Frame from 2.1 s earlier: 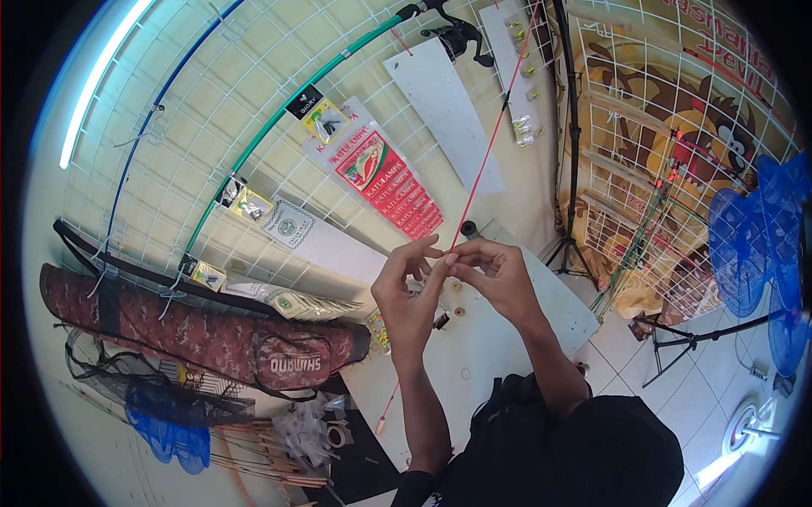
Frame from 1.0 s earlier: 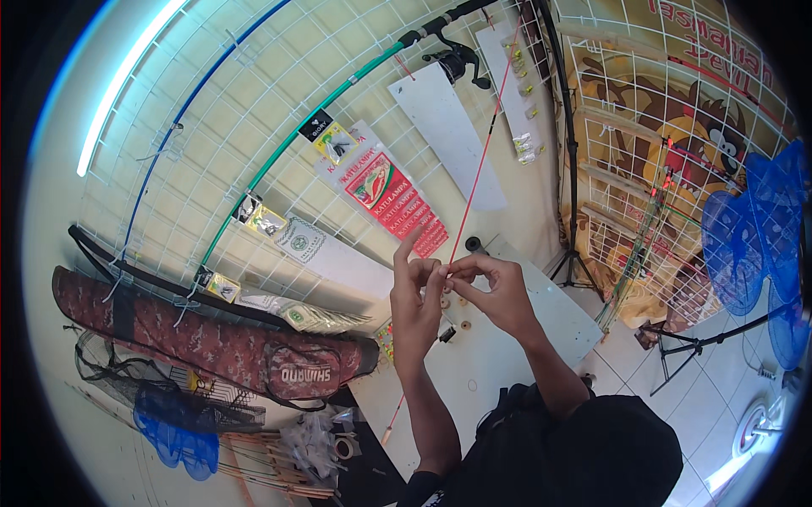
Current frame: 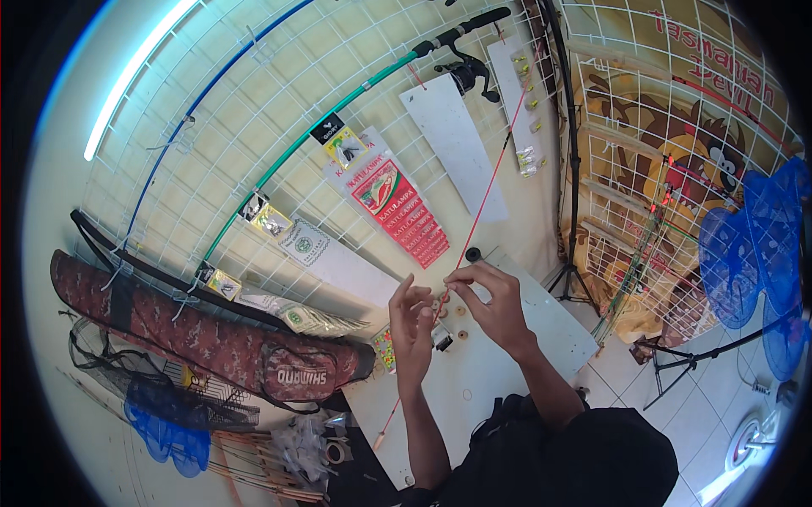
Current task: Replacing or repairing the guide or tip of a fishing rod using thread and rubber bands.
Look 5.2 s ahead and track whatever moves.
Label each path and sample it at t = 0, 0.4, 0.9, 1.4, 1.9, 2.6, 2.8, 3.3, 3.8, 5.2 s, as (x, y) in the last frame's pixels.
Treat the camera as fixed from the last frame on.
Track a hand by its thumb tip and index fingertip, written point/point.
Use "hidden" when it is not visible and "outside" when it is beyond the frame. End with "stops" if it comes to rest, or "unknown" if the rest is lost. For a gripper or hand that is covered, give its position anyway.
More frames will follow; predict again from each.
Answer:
thin red fishing rod with wooden handle: (452, 279) (467, 299) (484, 337) (454, 367) (465, 338) (472, 324) (472, 325) (477, 317) (486, 303) (475, 315)
left hand: (427, 305)/(406, 279) (421, 383)/(419, 376) (429, 405)/(429, 401) (408, 440)/(405, 435) (408, 432)/(406, 427) (439, 366)/(429, 349) (468, 311)/(469, 303) (486, 299)/(487, 292) stops
right hand: (456, 286)/(454, 279) (481, 274)/(478, 268) (521, 286)/(521, 283) (473, 336)/(471, 334) (489, 299)/(486, 301) (497, 280)/(492, 283) (496, 285)/(491, 285) (496, 287)/(491, 288) (508, 278)/(507, 273) (509, 268)/(499, 273)

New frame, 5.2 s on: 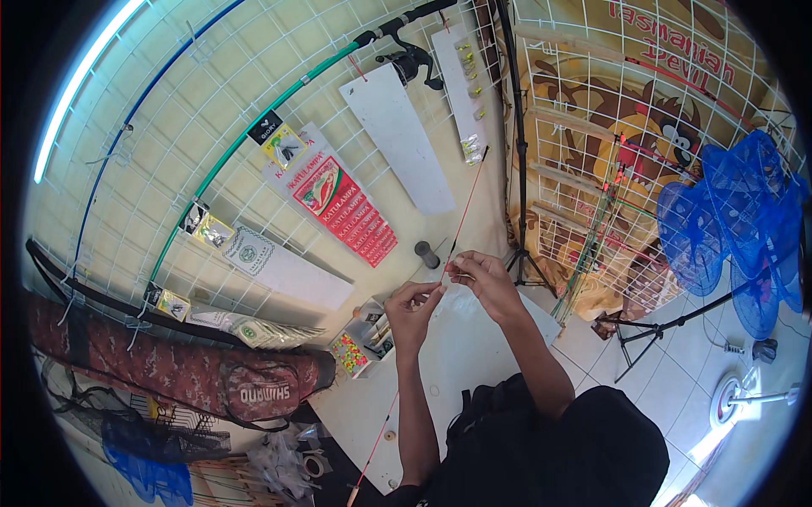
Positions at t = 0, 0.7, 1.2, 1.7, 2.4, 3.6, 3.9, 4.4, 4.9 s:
right hand: (460, 258)/(450, 264) (463, 255)/(453, 259) (459, 258)/(450, 261) (457, 257)/(448, 260) (459, 254)/(450, 258) (460, 245)/(457, 252) (459, 246)/(458, 253) (457, 248)/(462, 236) (473, 235)/(471, 235)

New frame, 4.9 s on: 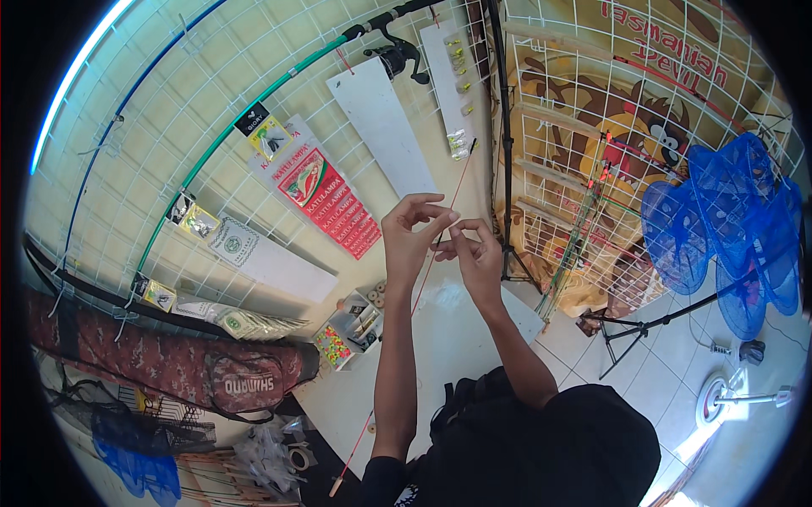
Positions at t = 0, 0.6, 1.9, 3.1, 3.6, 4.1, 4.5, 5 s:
left hand: (451, 211)/(442, 200) (458, 206)/(458, 202) (463, 211)/(463, 206) (467, 213)/(467, 208) (464, 212)/(464, 207) (465, 215)/(467, 210) stops
right hand: (455, 229)/(453, 229) (475, 215)/(474, 214) (487, 157)/(495, 162) (486, 163)/(492, 164) (486, 158)/(493, 160) (488, 163)/(496, 165) (486, 161)/(493, 163) (494, 152)/(497, 152)

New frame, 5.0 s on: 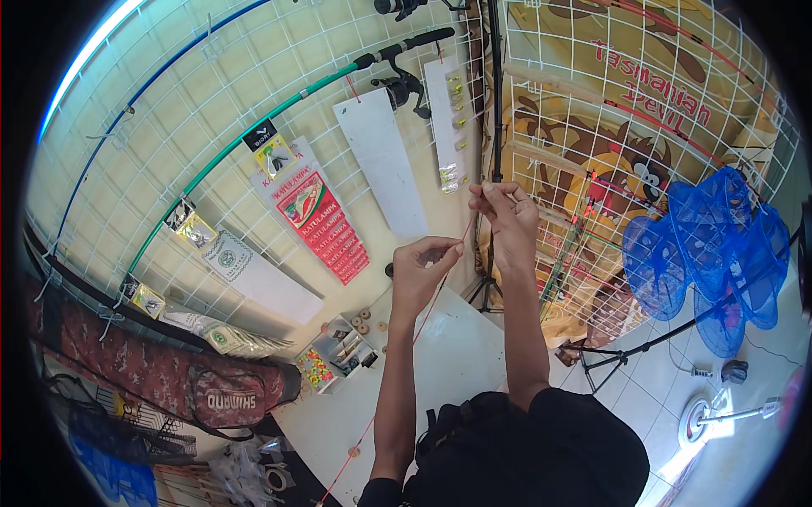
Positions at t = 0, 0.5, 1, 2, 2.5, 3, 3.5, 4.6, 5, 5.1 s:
thin red fishing rod with wooden handle: (421, 327) (423, 325) (414, 336) (431, 394) (420, 384) (417, 406) stops
left hand: (461, 249)/(459, 243) (458, 249)/(458, 243) (458, 252)/(459, 242) (448, 363)/(449, 355) (438, 348)/(435, 338) (445, 346)/(443, 343) (438, 360)/(435, 358) (339, 366)/(338, 366) (323, 377)/(320, 369) (324, 376)/(322, 369)
right hand: (489, 187)/(491, 187) (483, 188)/(482, 173) (497, 195)/(507, 179) (475, 302)/(475, 295) (456, 328)/(452, 323) (450, 346)/(447, 341) (445, 357)/(444, 354) (439, 354)/(438, 352) stops

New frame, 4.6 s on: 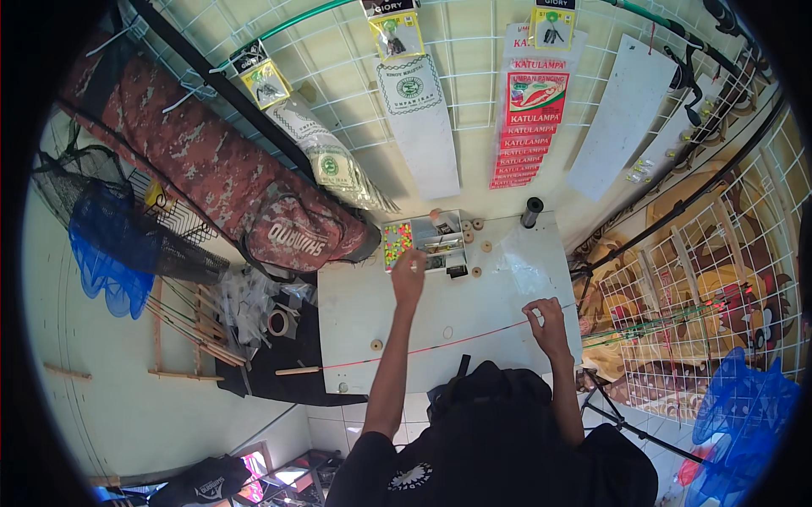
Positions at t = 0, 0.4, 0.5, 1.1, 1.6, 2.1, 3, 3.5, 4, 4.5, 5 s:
small yellow bead: hidden hidden hidden hidden hidden hidden hidden hidden hidden (414, 275) (513, 311)
left hand: (426, 258)/(424, 256) (396, 254)/(398, 244) (398, 254)/(400, 245) (398, 238)/(397, 237) (478, 299)/(477, 296) (493, 327)/(494, 324) (444, 284)/(443, 284) (398, 257)/(396, 256) (390, 255)/(391, 251) (421, 274)/(417, 268) (510, 315)/(508, 309)
right hand: (527, 314)/(528, 311) (529, 307)/(528, 304) (530, 308)/(530, 305) (549, 316)/(552, 314) (547, 323)/(550, 320) (545, 329)/(548, 325) (542, 323)/(542, 320) (526, 315)/(527, 312) (528, 308)/(527, 305) (526, 312)/(527, 309) (526, 316)/(526, 311)

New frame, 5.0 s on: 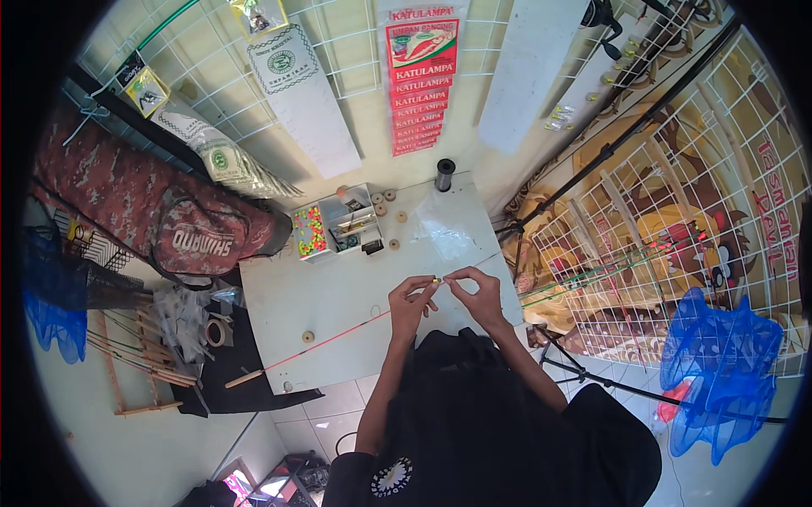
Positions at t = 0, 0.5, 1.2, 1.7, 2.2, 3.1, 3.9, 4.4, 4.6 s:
small yellow bead: (436, 280) (451, 277) (451, 276) (453, 278) (454, 280) (456, 282) (488, 261) (505, 238) (508, 231)
left hand: (434, 285)/(431, 279) (447, 285)/(447, 279) (449, 284)/(449, 278) (451, 285)/(451, 278) (455, 290)/(451, 275) (454, 283)/(451, 282) (490, 262)/(484, 261) (456, 218)/(462, 216) (491, 215)/(488, 216)
right hand: (450, 284)/(450, 278) (460, 284)/(459, 277) (462, 285)/(460, 277) (463, 284)/(461, 277) (462, 283)/(461, 279) (461, 289)/(460, 282) (492, 270)/(491, 262) (510, 248)/(509, 237) (515, 244)/(515, 228)

